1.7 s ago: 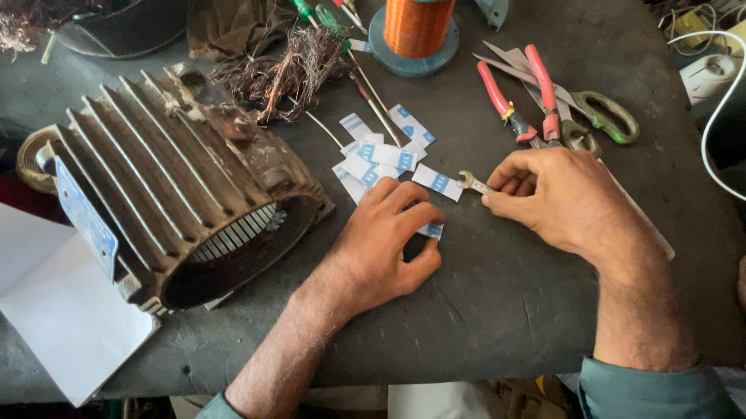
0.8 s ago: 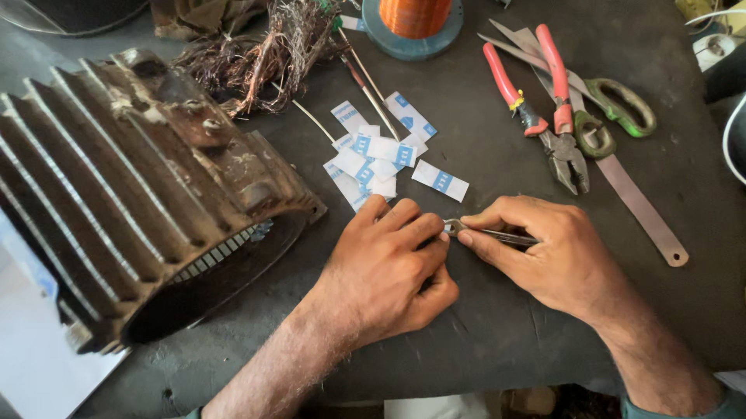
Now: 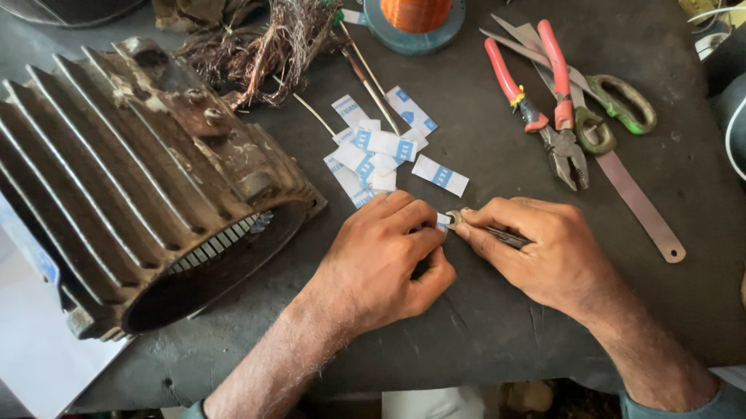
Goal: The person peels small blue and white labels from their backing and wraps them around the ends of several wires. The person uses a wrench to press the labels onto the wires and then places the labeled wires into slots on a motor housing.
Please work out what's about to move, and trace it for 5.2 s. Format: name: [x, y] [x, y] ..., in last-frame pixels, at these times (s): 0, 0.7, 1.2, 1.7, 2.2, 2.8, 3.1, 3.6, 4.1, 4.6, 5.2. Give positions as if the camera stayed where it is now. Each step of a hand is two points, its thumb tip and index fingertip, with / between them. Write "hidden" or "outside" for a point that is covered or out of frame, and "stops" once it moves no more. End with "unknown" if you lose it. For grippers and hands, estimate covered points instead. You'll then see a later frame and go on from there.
small steel wrench: [495, 232] [498, 219] [521, 190] [502, 186] [494, 191] [508, 232] [501, 231] [509, 229] [502, 231] [499, 201] [517, 210]
blue and white label strip: [441, 220] [456, 229] [477, 253] [451, 230] [443, 218] [438, 220] [433, 215] [432, 226] [433, 218] [441, 231] [472, 255]
left hand: [440, 259]/[436, 245] [441, 242]/[462, 201] [475, 237]/[468, 185] [450, 256]/[459, 241] [447, 276]/[460, 241] [448, 276]/[449, 248] [445, 274]/[445, 247] [443, 279]/[443, 256] [440, 278]/[442, 253] [440, 269]/[459, 226] [459, 241]/[453, 230]
right hand: [466, 234]/[473, 218] [486, 232]/[485, 216] [542, 197]/[549, 134] [523, 210]/[546, 197] [510, 202]/[486, 181] [479, 239]/[476, 219] [473, 236]/[473, 215] [481, 235]/[481, 217] [474, 244]/[474, 221] [506, 219]/[501, 206] [490, 245]/[501, 200]

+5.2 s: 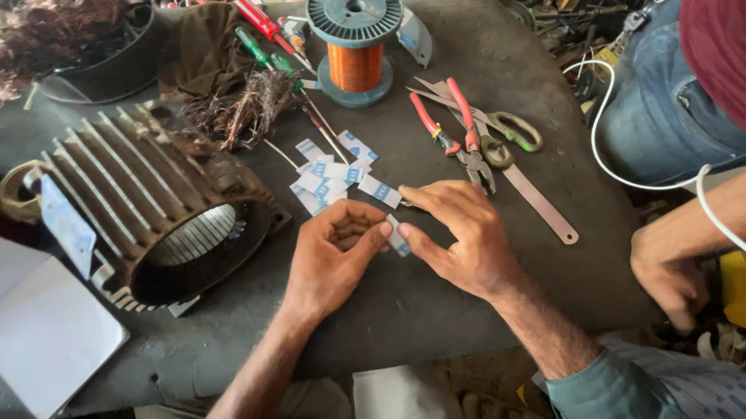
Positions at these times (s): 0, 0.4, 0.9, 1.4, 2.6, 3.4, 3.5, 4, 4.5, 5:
small steel wrench: [445, 213] [455, 216] [467, 221] [467, 221] [467, 221] [467, 221] [467, 221] [467, 221] hidden hidden
blue and white label strip: [396, 236] [367, 204] [353, 201] [354, 206] [362, 209] [355, 211] [358, 209] [352, 205] stops
left hand: [389, 229]/[386, 223] [354, 211]/[348, 198] [348, 212]/[339, 204] [348, 215]/[343, 203] [342, 230]/[345, 210] [339, 229]/[338, 209] [338, 231]/[339, 207] [334, 224]/[335, 199] [335, 227]/[334, 201] [341, 225]/[341, 201]
right hand: [409, 228]/[409, 194] [374, 233]/[360, 191] [372, 214]/[353, 190] [364, 215]/[351, 190] [360, 227]/[351, 196] [352, 228]/[349, 203] [350, 230]/[347, 201] [353, 225]/[360, 196] [365, 221]/[371, 205] [368, 217]/[367, 197]

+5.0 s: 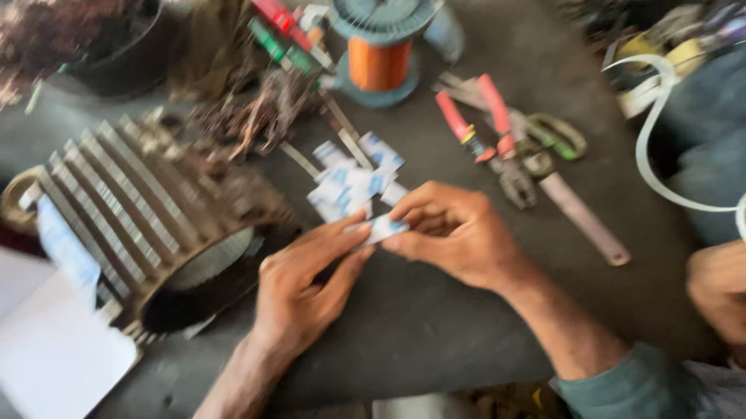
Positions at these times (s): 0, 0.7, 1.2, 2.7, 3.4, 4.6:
blue and white label strip: [381, 228] [372, 235] [382, 251] [382, 247] [384, 224] [296, 264]
left hand: [365, 255]/[366, 228] [357, 256]/[359, 234] [359, 272]/[358, 252] [359, 271]/[364, 252] [275, 277]/[250, 256] unknown
right hand: [394, 243]/[393, 221] [397, 251]/[400, 242] [388, 275]/[376, 245] [377, 268]/[365, 236] [377, 238]/[374, 211] [307, 270]/[302, 260]

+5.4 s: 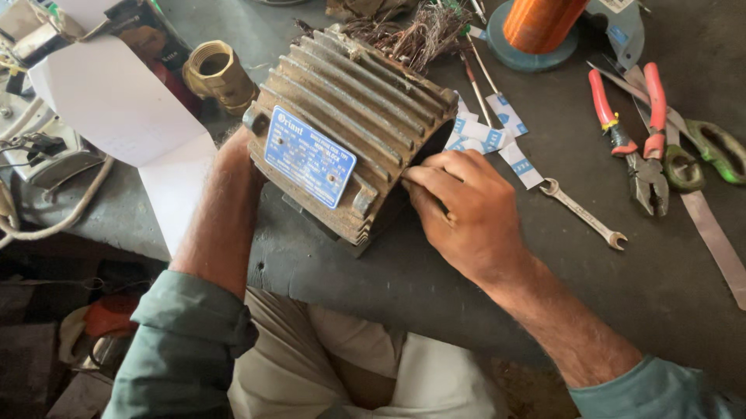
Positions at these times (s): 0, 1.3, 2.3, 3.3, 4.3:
left hand: [309, 106]/[318, 102] [318, 112]/[326, 98] [302, 95]/[316, 83] [296, 113]/[305, 99] [305, 96]/[311, 88]

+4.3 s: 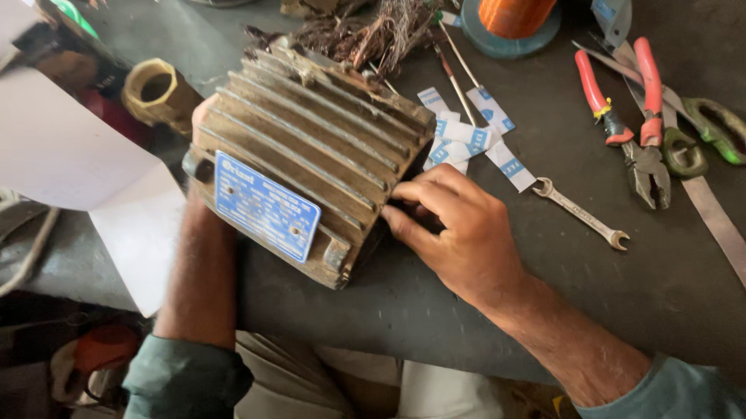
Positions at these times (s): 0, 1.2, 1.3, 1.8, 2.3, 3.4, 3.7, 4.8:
finned metal motor housing: [309, 163] [295, 169] [295, 170] [290, 171] [286, 167] [298, 160] stops
blue and white label strip: [466, 136] [466, 136] [466, 136] [466, 136] [454, 136] [486, 109] [511, 140] [558, 133]
left hand: [259, 113]/[267, 102] [258, 103]/[268, 98] [258, 104]/[269, 99] [256, 102]/[268, 99] [252, 99]/[265, 97] [524, 365]/[534, 328] [514, 157]/[481, 114] [524, 151]/[534, 137]
right hand: [385, 213]/[395, 192] [387, 207]/[395, 198] [385, 206]/[393, 199] [384, 209]/[392, 199] [461, 145]/[465, 136] [517, 120]/[517, 115] [540, 146]/[531, 133] [551, 142]/[547, 133]

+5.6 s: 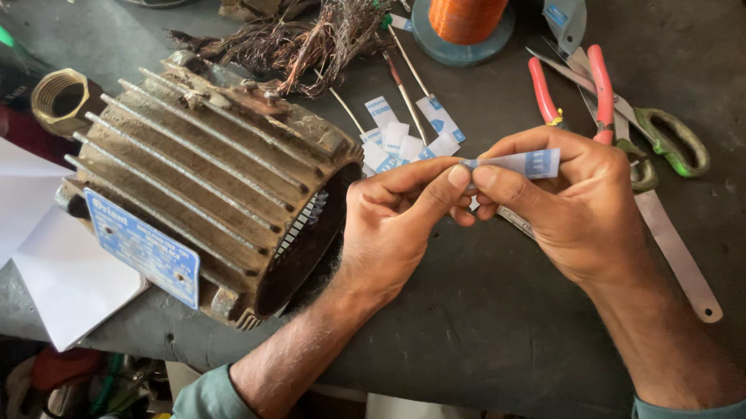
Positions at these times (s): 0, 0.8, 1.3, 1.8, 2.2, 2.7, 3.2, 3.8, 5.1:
blue and white label strip: [513, 165] [487, 153] [467, 144] [469, 144] [470, 143] [518, 161] [517, 176] [505, 178] [479, 181]
blue and white label strip: [466, 190] [466, 190] [492, 165] [495, 163] [477, 175] hidden hidden hidden hidden
left hand: [456, 177]/[473, 167] [439, 167]/[439, 152] [430, 167]/[426, 151] [431, 167]/[426, 152] [433, 167]/[428, 149] [470, 180]/[485, 159] [468, 190]/[479, 172] [464, 186]/[470, 175] [469, 192]/[471, 174]
right hand: [491, 177]/[487, 163] [473, 186]/[481, 145] [501, 158]/[495, 145] [503, 160]/[499, 150] [493, 172]/[487, 152] [494, 171]/[490, 149] [490, 184]/[487, 170] [486, 189]/[482, 167] [490, 181]/[485, 165]

